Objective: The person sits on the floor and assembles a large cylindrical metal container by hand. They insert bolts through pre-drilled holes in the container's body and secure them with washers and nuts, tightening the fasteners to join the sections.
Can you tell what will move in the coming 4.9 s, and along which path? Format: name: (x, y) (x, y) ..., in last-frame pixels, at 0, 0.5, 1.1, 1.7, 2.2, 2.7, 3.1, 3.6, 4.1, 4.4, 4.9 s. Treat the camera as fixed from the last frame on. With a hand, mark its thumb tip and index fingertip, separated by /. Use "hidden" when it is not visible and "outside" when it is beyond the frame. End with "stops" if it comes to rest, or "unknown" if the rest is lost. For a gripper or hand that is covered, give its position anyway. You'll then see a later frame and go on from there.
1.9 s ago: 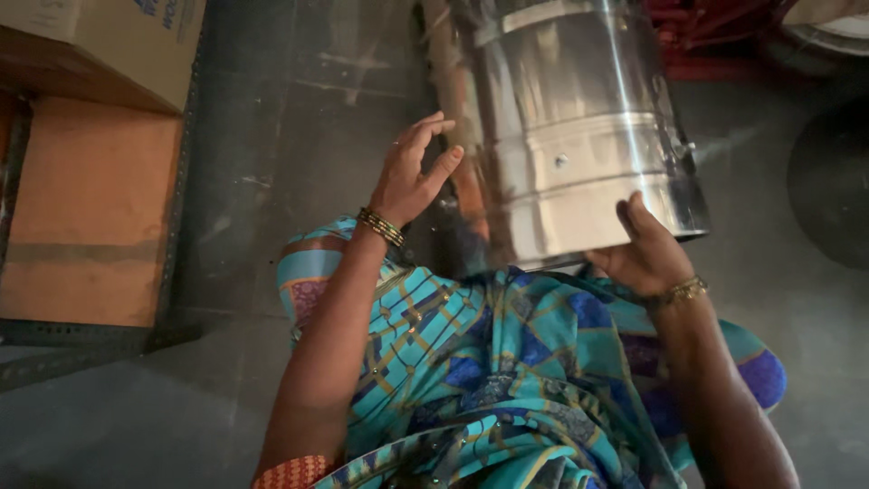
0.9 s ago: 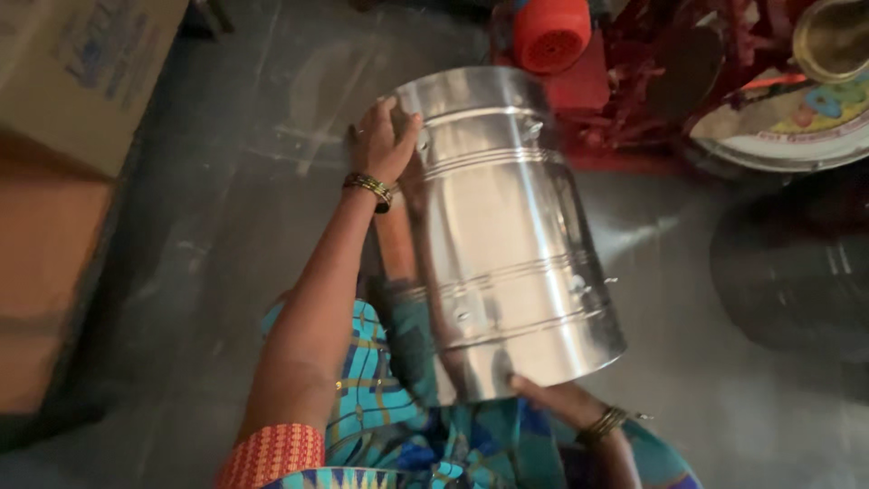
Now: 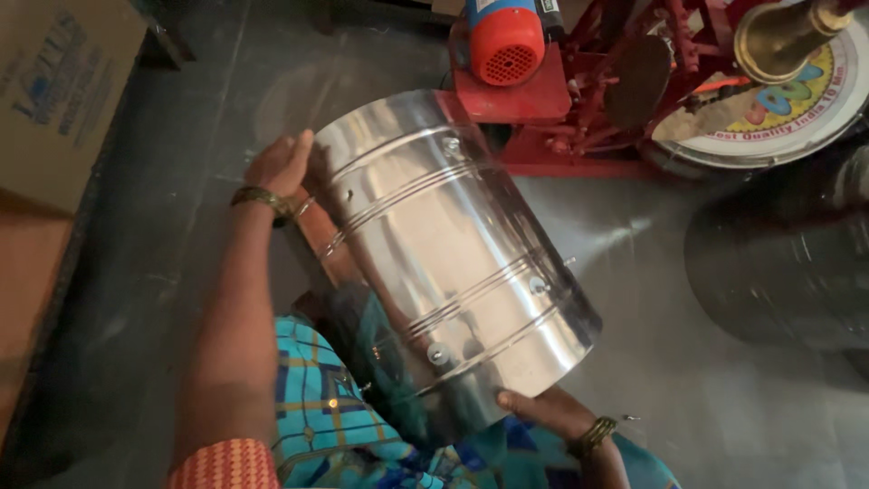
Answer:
large steel cylindrical drum shell: (437, 258) (393, 248) (415, 258) (409, 247) (343, 182) (374, 170) (459, 185) (464, 184) (464, 193) (466, 190) (457, 195)
left hand: (306, 132)/(295, 148) (242, 168)/(216, 192) (265, 161)/(255, 195) (211, 140)/(230, 190) (248, 111)/(240, 150) (443, 191)/(399, 179) (529, 320)/(526, 301) (519, 329)/(510, 313) (512, 337)/(507, 325) (525, 343)/(504, 321) (508, 289)/(475, 291)
right hand: (506, 396)/(511, 390) (526, 299)/(526, 305) (538, 339)/(537, 350) (583, 269)/(573, 273) (498, 284)/(489, 288) (485, 321)/(493, 305) (475, 355)/(471, 338) (471, 347)/(469, 330) (467, 351)/(466, 333) (458, 360)/(457, 341) (538, 342)/(541, 305)

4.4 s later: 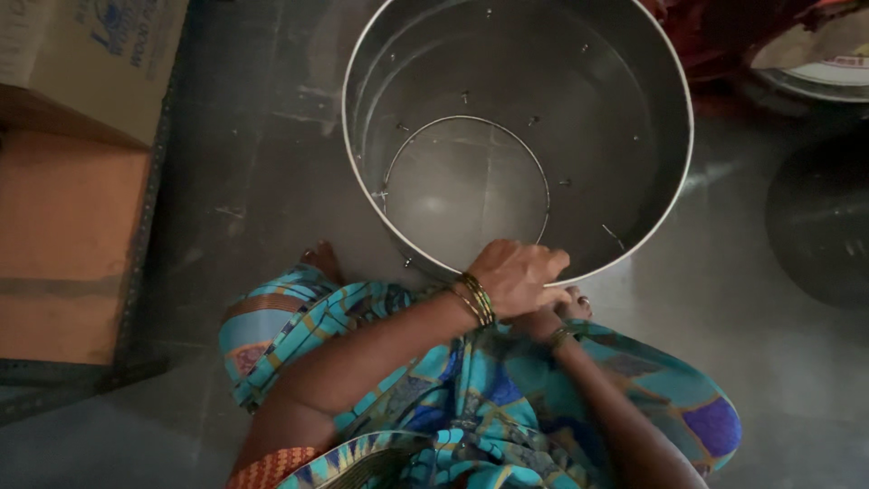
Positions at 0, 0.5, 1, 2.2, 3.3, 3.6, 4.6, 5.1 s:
large steel cylindrical drum shell: (513, 136) (503, 137) (540, 152) (559, 172) (551, 178) (555, 180) (563, 170) (505, 163)
eye bolt with washer: hidden hidden hidden hidden hidden hidden (697, 348) (517, 326)
left hand: (570, 294)/(548, 272) (554, 238)/(518, 240) (540, 233)/(510, 234) (544, 253)/(521, 255) (545, 258)/(522, 263) (544, 259)/(525, 263) (574, 240)/(555, 247) (560, 249)/(521, 254)
right hand: (500, 312)/(499, 293) (585, 294)/(590, 257) (699, 416)/(709, 412) (628, 381)/(627, 384) (604, 388)/(606, 390) (601, 384)/(608, 382) (687, 351)/(688, 349) (520, 342)/(515, 337)

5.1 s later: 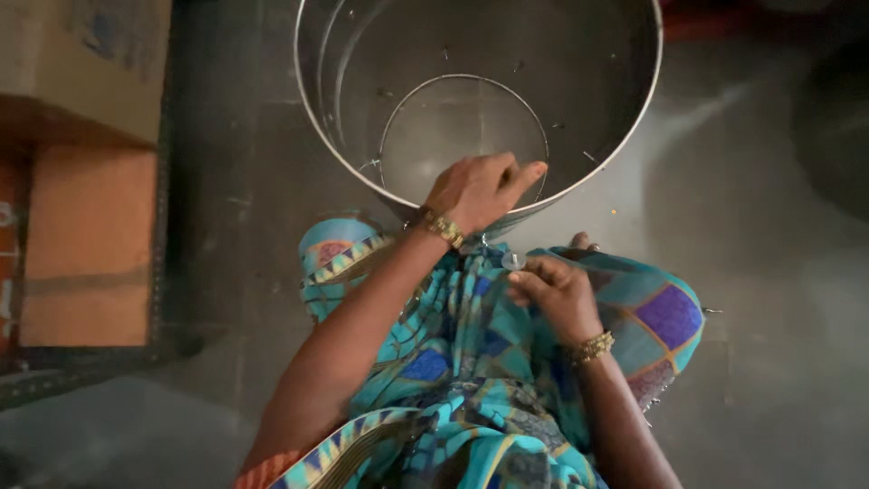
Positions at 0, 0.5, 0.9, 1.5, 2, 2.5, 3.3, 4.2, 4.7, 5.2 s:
large steel cylindrical drum shell: (475, 95) (458, 93) (462, 88) (462, 97) (440, 102) (431, 90) (427, 100) (436, 116) (436, 114) (450, 130)
eye bolt with washer: (513, 261) (509, 251) (502, 248) (490, 242) (478, 237) (452, 215) (435, 218) (457, 238) stops
left hand: (539, 171)/(506, 187) (545, 204)/(513, 240) (541, 212)/(495, 252) (547, 234)/(481, 257) (532, 211)/(487, 214) (514, 196)/(486, 178) (512, 210)/(487, 187) (524, 209)/(523, 190) (527, 222)/(524, 197) (526, 230)/(517, 217)
right hand: (518, 275)/(513, 272) (497, 253)/(498, 259) (500, 244)/(494, 246) (536, 214)/(495, 228) (494, 250)/(500, 236) (656, 244)/(674, 222) (585, 356)/(587, 352) (576, 358)/(577, 364) (568, 363)/(579, 365) (592, 322)/(596, 318)

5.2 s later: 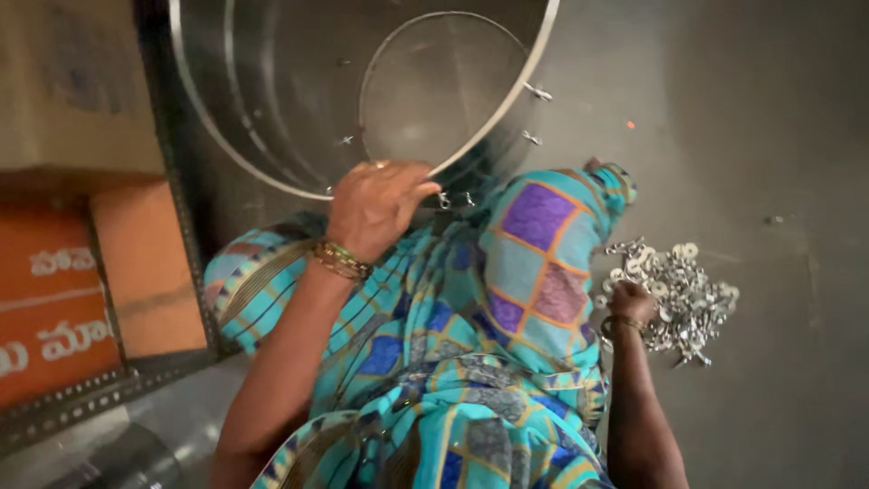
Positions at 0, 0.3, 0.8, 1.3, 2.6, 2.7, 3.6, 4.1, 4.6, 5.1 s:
large steel cylindrical drum shell: (369, 88) (395, 87) (352, 44) stops
eye bolt with washer: (444, 201) (444, 201) (444, 201) (430, 216) stops
small metal nut: hidden hidden (323, 106) (336, 160) hidden hidden hidden hidden hidden hidden
left hand: (436, 191)/(425, 177) (391, 217)/(386, 201) (389, 242)/(399, 235) (399, 226)/(412, 226) (392, 219)/(401, 218) (392, 220)/(402, 219) (395, 218)/(402, 215) (395, 218)/(402, 218) (391, 216)/(401, 220) (399, 217)/(409, 219)
right hand: (612, 270)/(618, 265) (695, 207)/(686, 210) (328, 111)/(325, 94) (336, 152)/(339, 154) (360, 194)/(365, 197) (364, 195)/(368, 198) (362, 200)/(363, 200) (364, 203)/(379, 201) (368, 204)/(375, 202) (372, 201)/(380, 205)

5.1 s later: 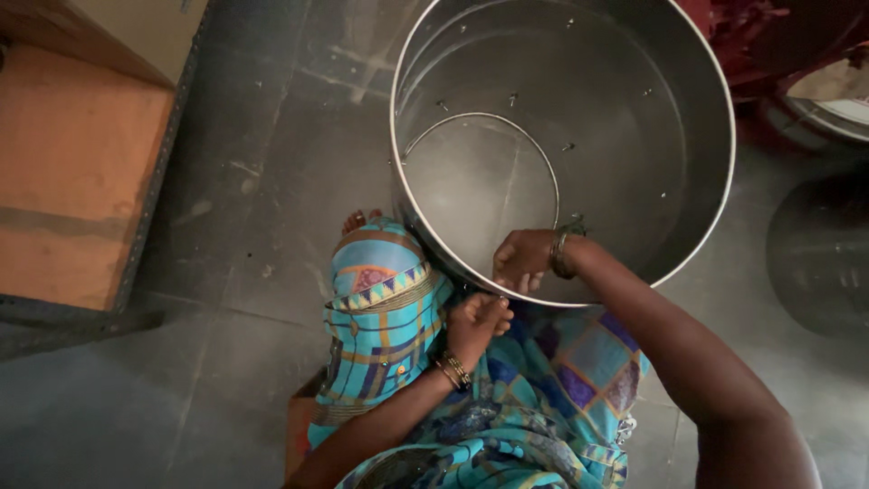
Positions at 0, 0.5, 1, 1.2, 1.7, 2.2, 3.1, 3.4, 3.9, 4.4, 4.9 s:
right hand: (501, 282)/(502, 287) (492, 283)/(509, 288) (497, 281)/(509, 287) (506, 282)/(507, 288) (482, 274)/(511, 289) (475, 256)/(488, 263) (478, 248)/(497, 266) (477, 249)/(493, 262) (477, 246)/(493, 265) (477, 249)/(496, 268) (493, 281)/(509, 290)

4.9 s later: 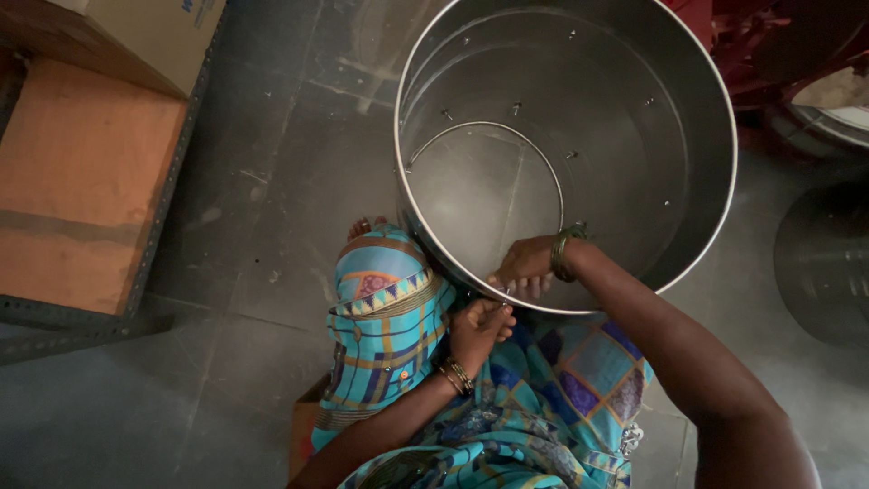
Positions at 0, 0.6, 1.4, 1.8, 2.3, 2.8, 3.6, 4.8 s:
large steel cylindrical drum shell: (561, 151) (561, 151) (561, 151) (561, 151) (561, 151) (561, 151) (571, 161) (590, 179)
eye bolt with washer: (505, 304) (504, 305) (501, 304) (492, 305) hidden hidden (490, 288) (490, 288)
left hand: (506, 309)/(507, 310) (505, 310)/(505, 310) (501, 308)/(501, 310) (493, 309)/(493, 310) (481, 307)/(482, 311) (473, 304)/(472, 306) (461, 287)/(466, 276) (411, 259)/(427, 261)
right hand: (494, 285)/(511, 294) (515, 299)/(497, 293) (504, 299)/(515, 297) (497, 299)/(492, 298) (486, 277)/(488, 275) (545, 208)/(545, 195) (643, 223)/(648, 245) (448, 266)/(461, 233)

